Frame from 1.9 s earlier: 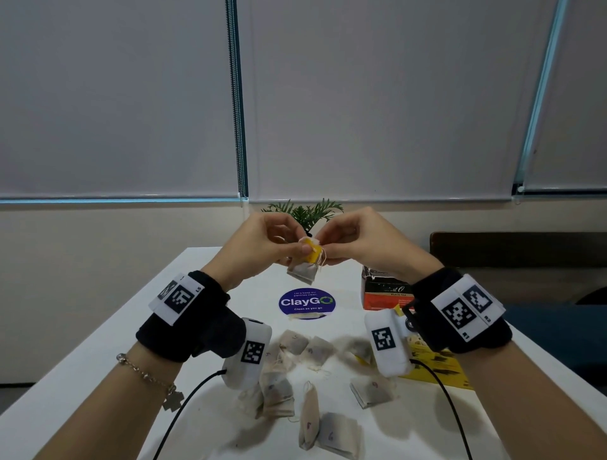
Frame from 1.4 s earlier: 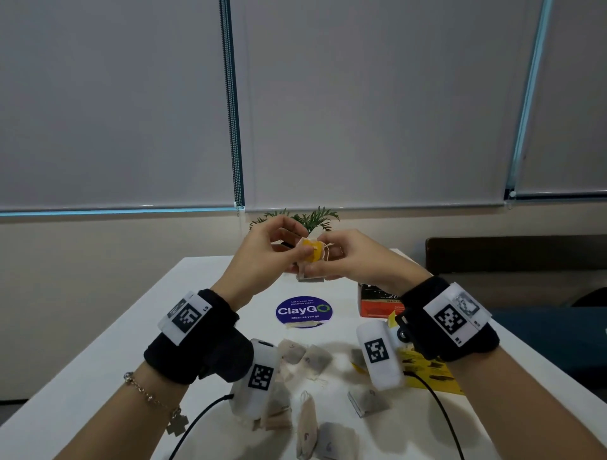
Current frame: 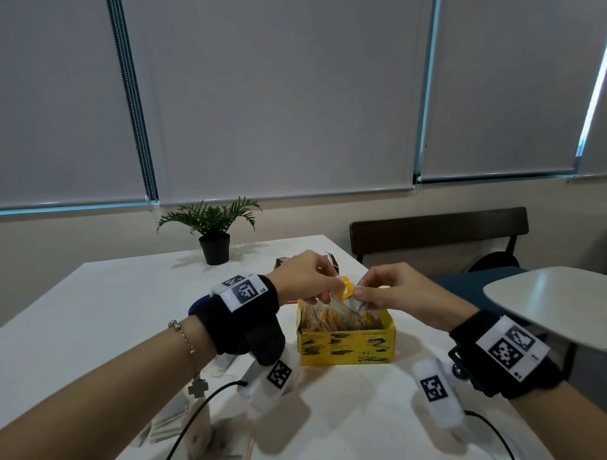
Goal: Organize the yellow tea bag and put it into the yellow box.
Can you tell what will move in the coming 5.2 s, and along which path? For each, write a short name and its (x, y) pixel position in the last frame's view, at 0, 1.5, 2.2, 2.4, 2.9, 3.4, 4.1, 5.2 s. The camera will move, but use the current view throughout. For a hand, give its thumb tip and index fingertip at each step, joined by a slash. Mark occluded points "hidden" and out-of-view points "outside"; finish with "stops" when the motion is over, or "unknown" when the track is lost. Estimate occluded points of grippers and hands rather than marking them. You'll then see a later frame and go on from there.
tea bag with yellow tag: (196, 352) (196, 352) (196, 352) (196, 352) (196, 352) (187, 340) (185, 255) (193, 255)
tea bag with yellow tag: (273, 347) (273, 347) (273, 347) (273, 347) hidden hidden (236, 258) (218, 254)
left hand: (345, 283)/(339, 284) (353, 321)/(343, 318) (297, 279)/(292, 284) (228, 301)/(229, 298) (192, 364)/(199, 331) (198, 337)/(197, 330) (191, 243)/(191, 251) (191, 238)/(185, 236)
right hand: (353, 291)/(356, 294) (348, 348)/(357, 343) (353, 347)/(355, 340) (342, 323)/(350, 327) (245, 365)/(234, 341) (253, 352)/(251, 340) (234, 255)/(221, 252) (205, 240)/(208, 239)

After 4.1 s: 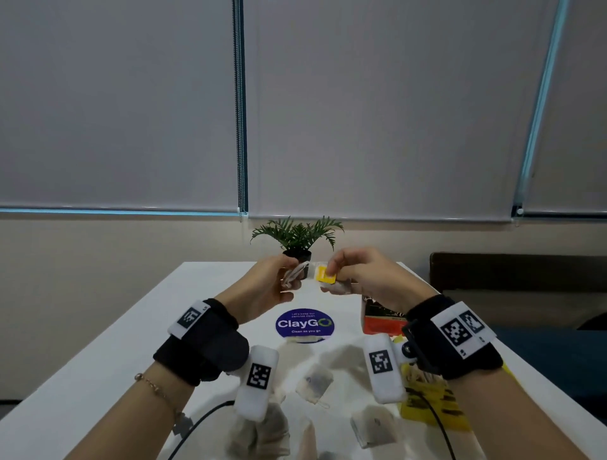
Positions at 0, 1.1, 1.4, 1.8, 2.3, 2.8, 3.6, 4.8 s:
tea bag with yellow tag: (295, 273) (304, 275) (309, 277) (296, 270) (274, 268) (280, 296) (319, 275) (469, 312)
tea bag with yellow tag: (332, 280) (319, 275) (312, 277) (296, 269) (274, 268) (280, 296) (319, 275) (468, 312)
tea bag with yellow tag: (315, 383) (315, 383) (315, 383) (315, 383) (315, 384) (316, 281) (324, 275) (473, 314)
left hand: (299, 262)/(302, 270) (303, 258)/(298, 255) (307, 253)/(311, 252) (297, 261)/(295, 253) (277, 256)/(276, 252) (281, 285)/(284, 281) (313, 265)/(314, 261) (464, 304)/(448, 285)
right hand: (339, 279)/(330, 275) (318, 262)/(321, 261) (316, 260)/(320, 263) (313, 280)/(318, 271) (322, 389)/(318, 372) (317, 280)/(309, 283) (315, 257)/(305, 256) (478, 304)/(459, 297)

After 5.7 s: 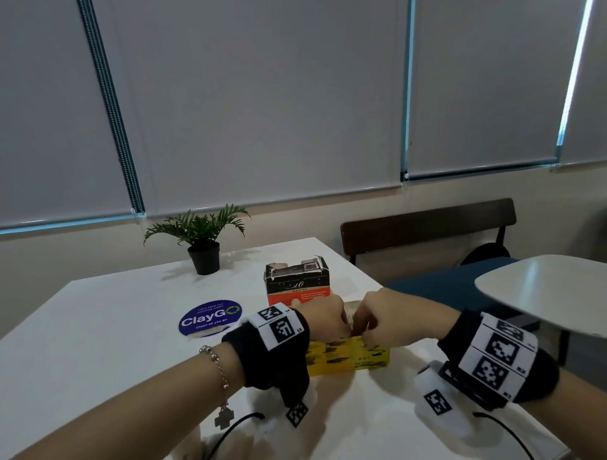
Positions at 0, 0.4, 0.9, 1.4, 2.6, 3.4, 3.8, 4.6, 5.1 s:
tea bag with yellow tag: (155, 394) (155, 394) (155, 394) (155, 394) (167, 259) (179, 267) (189, 267) (133, 264) (143, 284)
tea bag with yellow tag: (265, 397) (265, 397) (265, 397) (261, 396) (198, 280) (190, 275) (190, 267) (131, 265) (142, 285)
tea bag with yellow tag: (190, 445) (190, 445) (190, 445) (190, 445) (190, 445) (190, 445) (190, 445) (188, 459) (209, 313)
left hand: (350, 326)/(342, 330) (351, 329)/(348, 327) (249, 301)/(259, 293) (144, 407)/(154, 373) (177, 272)/(168, 276) (180, 260)/(178, 260) (176, 252)/(185, 269) (133, 244)/(135, 244) (149, 265)/(144, 262)
right hand: (364, 333)/(357, 339) (358, 343)/(350, 338) (367, 351)/(352, 349) (270, 408)/(243, 383) (208, 286)/(205, 277) (185, 259)/(188, 257) (188, 250)/(194, 251) (169, 448)/(173, 444) (205, 313)/(192, 304)

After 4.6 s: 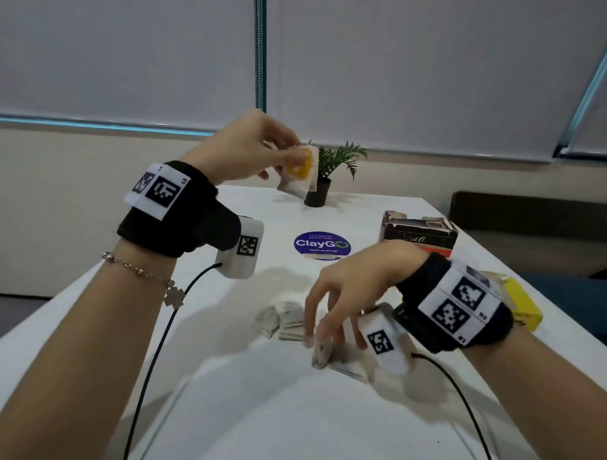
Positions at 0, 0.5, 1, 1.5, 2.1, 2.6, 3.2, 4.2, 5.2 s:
tea bag with yellow tag: (299, 172) (306, 192) (327, 219) (328, 206) (340, 172) (372, 189) (527, 272) hidden hidden
tea bag with yellow tag: (299, 172) (306, 192) (327, 219) (328, 206) (340, 172) (371, 190) (525, 272) hidden hidden
tea bag with yellow tag: (322, 349) (350, 237) (349, 206) (338, 206) (340, 173) (371, 191) (523, 272) hidden hidden
left hand: (308, 151)/(306, 152) (317, 175)/(313, 171) (340, 207)/(337, 200) (340, 190)/(335, 184) (343, 158)/(337, 156) (366, 173)/(364, 178) (509, 267)/(510, 263) (494, 300)/(483, 286) (507, 283)/(496, 288)
right hand: (315, 334)/(313, 333) (350, 235)/(340, 223) (344, 198)/(351, 197) (346, 201)/(353, 184) (321, 189)/(328, 159) (369, 207)/(362, 201) (532, 255)/(532, 259) (513, 318)/(552, 329) (505, 326)/(506, 324)

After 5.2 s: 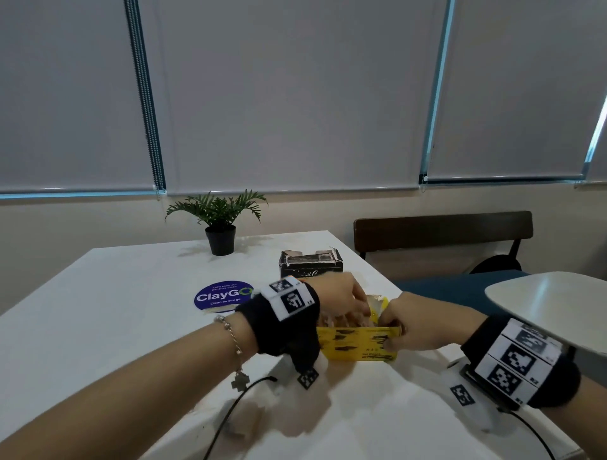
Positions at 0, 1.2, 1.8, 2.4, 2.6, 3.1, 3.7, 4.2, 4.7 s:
tea bag with yellow tag: hidden (240, 375) (246, 284) (244, 281) (237, 277) (229, 280) (201, 275) (173, 249) hidden
tea bag with yellow tag: hidden (195, 363) (202, 277) (197, 270) (192, 279) (199, 284) (177, 283) (156, 252) hidden
left hand: (371, 304)/(368, 310) (196, 378)/(204, 352) (205, 277)/(200, 276) (200, 258)/(200, 260) (198, 264)/(193, 266) (216, 260)/(213, 271) (192, 274)/(193, 263) (168, 239)/(177, 244) (198, 259)/(191, 265)
right hand: (379, 343)/(383, 341) (244, 382)/(229, 371) (244, 303)/(236, 290) (232, 282)/(248, 270) (228, 271)/(244, 265) (228, 264)/(233, 274) (204, 262)/(204, 272) (214, 350)/(223, 339) (225, 351)/(227, 335)

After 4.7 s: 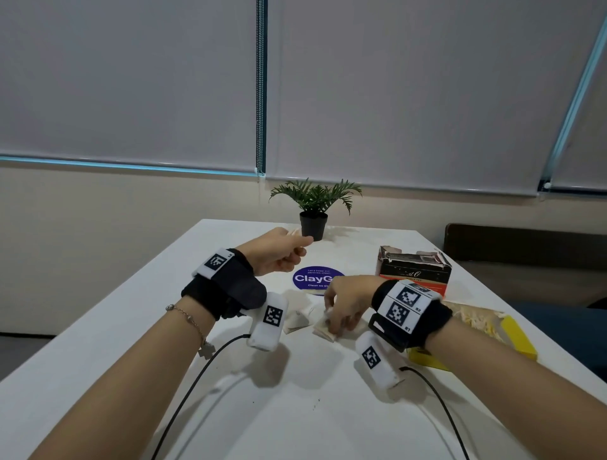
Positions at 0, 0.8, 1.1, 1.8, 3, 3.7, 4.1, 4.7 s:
tea bag with yellow tag: (325, 328) (314, 277) hidden hidden hidden hidden hidden hidden
tea bag with yellow tag: (296, 322) (296, 322) (296, 322) (305, 312) (328, 265) (331, 272) (332, 290) (332, 296)
left hand: (314, 240)/(307, 245) (318, 233)/(324, 272) (313, 223)/(314, 264) (291, 226)/(290, 232) (324, 222)/(348, 277) (316, 212)/(343, 264) (343, 216)/(352, 283) (367, 246)/(339, 293)
right hand: (330, 332)/(329, 318) (317, 259)/(321, 267) (325, 241)/(318, 246) (307, 310)/(307, 310) (325, 258)/(327, 255) (340, 232)/(349, 248) (331, 261)/(335, 279) (339, 275)/(329, 286)

